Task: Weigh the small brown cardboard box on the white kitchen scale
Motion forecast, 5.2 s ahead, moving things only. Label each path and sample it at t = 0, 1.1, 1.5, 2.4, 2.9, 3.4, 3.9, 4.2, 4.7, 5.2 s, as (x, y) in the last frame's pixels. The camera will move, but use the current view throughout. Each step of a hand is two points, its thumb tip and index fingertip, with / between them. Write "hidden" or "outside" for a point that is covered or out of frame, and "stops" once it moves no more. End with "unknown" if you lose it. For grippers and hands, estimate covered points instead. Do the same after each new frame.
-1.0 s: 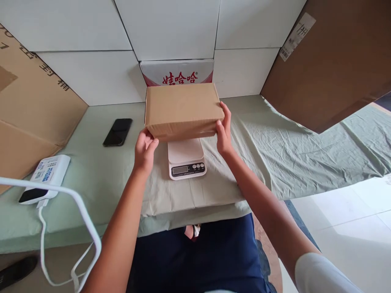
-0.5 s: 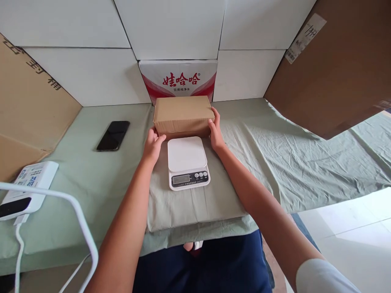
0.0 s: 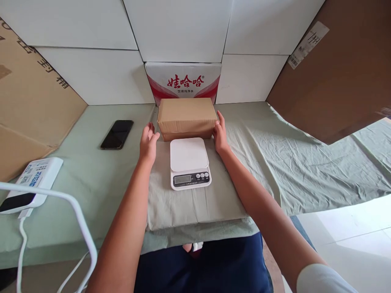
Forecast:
small brown cardboard box: (187, 117) (188, 137) (187, 137) (185, 119) (187, 116) (186, 118) (186, 118) (186, 111) (191, 135) (190, 138)
left hand: (160, 133)/(153, 122) (161, 176)/(156, 152) (158, 174)/(154, 153) (154, 156)/(152, 135) (164, 140)/(164, 126) (157, 140)/(154, 126) (164, 143)/(164, 126) (160, 144)/(156, 123) (162, 171)/(156, 148) (158, 175)/(154, 154)
right hand: (216, 121)/(217, 109) (216, 155)/(226, 130) (218, 154)/(225, 131) (223, 136)/(226, 112) (207, 125)/(216, 109) (209, 123)/(217, 108) (206, 126)/(214, 111) (211, 129)/(222, 108) (219, 152)/(229, 129) (222, 154)/(227, 132)

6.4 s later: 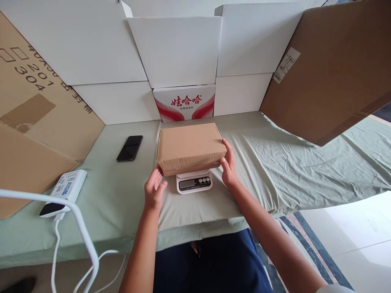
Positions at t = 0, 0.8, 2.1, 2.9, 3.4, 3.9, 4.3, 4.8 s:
small brown cardboard box: (191, 147) (190, 146) (192, 146) (190, 123) (190, 129) (190, 130) (188, 123) (190, 141)
left hand: (166, 180)/(162, 164) (166, 178)/(163, 166) (168, 176)/(163, 162) (169, 145)/(168, 136) (170, 147)/(168, 140) (173, 148)/(171, 138) (165, 148)/(164, 138) (162, 172)/(162, 159)
right hand: (221, 157)/(221, 140) (217, 160)/(220, 145) (216, 159)/(222, 142) (210, 135)/(215, 120) (213, 133)/(215, 126) (210, 134)/(212, 124) (211, 138)/(219, 119) (220, 160)/(222, 139)

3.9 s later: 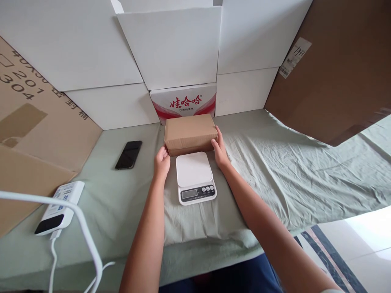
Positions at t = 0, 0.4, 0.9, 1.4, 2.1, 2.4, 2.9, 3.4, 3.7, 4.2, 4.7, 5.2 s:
small brown cardboard box: (191, 134) (188, 128) (192, 149) (192, 154) (193, 155) (193, 155) (189, 138) (190, 134) (189, 136) (188, 136) (189, 136) (186, 131)
left hand: (173, 154)/(171, 143) (165, 155)/(163, 144) (163, 182)/(162, 167) (158, 184)/(162, 172) (157, 184)/(154, 166) (159, 183)/(158, 167) (160, 170)/(159, 159) (173, 159)/(171, 145) (173, 160)/(171, 145) (172, 160)/(170, 146) (172, 160)/(170, 146) (169, 157)/(164, 141)
right hand: (212, 139)/(215, 126) (214, 145)/(223, 123) (225, 169)/(226, 145) (225, 168)/(225, 147) (229, 164)/(229, 143) (228, 163)/(227, 143) (227, 151)/(227, 130) (211, 140)/(216, 126) (210, 138)/(214, 126) (214, 136)/(215, 127) (215, 138)/(216, 128) (211, 140)/(212, 124)

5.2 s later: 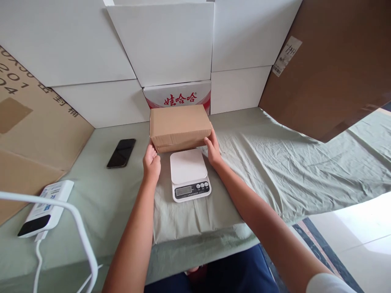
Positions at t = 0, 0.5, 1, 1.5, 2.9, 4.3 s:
small brown cardboard box: (180, 127) (185, 147) (186, 149) (185, 149) (183, 133) (181, 128)
left hand: (163, 154)/(158, 138) (164, 183)/(157, 164) (161, 182)/(157, 167) (162, 182)/(156, 166) (167, 158)/(163, 143) (165, 159)/(159, 142)
right hand: (206, 135)/(207, 121) (216, 164)/(220, 141) (218, 161)/(218, 142) (219, 159)/(218, 139) (206, 135)/(209, 123) (208, 137)/(212, 122)

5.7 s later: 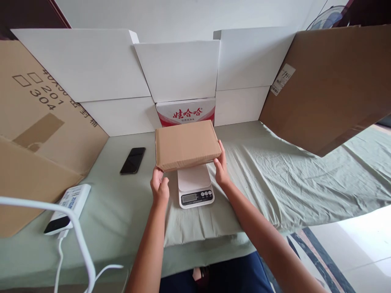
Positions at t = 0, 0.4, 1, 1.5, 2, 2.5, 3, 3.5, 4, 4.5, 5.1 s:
small brown cardboard box: (187, 144) (191, 158) (190, 157) (192, 160) (192, 160) (192, 160) (191, 160) (187, 136) (189, 143) stops
left hand: (169, 176)/(164, 163) (169, 191)/(164, 173) (170, 188)/(164, 171) (168, 191)/(163, 173) (167, 191)/(163, 174) (167, 190)/(160, 173) (168, 191)/(164, 174) (168, 164)/(165, 151) (172, 165)/(170, 152) stops
right hand: (214, 158)/(218, 141) (220, 169)/(220, 152) (220, 168)/(219, 152) (223, 168)/(220, 154) (224, 168)/(220, 155) (225, 167)/(222, 153) (223, 168)/(220, 154) (214, 148)/(214, 133) (207, 149)/(212, 136) (206, 150)/(210, 137) (204, 151)/(209, 136)

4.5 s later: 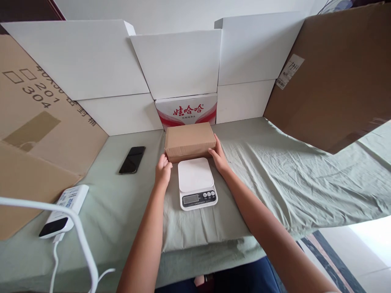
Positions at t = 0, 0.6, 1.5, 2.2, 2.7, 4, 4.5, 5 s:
small brown cardboard box: (190, 142) (189, 141) (195, 161) (195, 161) (194, 160) (192, 130) (190, 141) (190, 142)
left hand: (172, 165)/(172, 152) (172, 165)/(171, 152) (172, 194)/(166, 177) (171, 192)/(165, 175) (170, 192)/(163, 175) (170, 168)/(167, 155) (172, 163)/(169, 154) (171, 164)/(167, 150)
right hand: (208, 148)/(213, 134) (206, 149)/(211, 134) (220, 179)/(228, 155) (221, 177)/(227, 154) (224, 175)/(225, 153) (225, 149)/(223, 133) (208, 149)/(215, 132) (211, 148)/(217, 134)

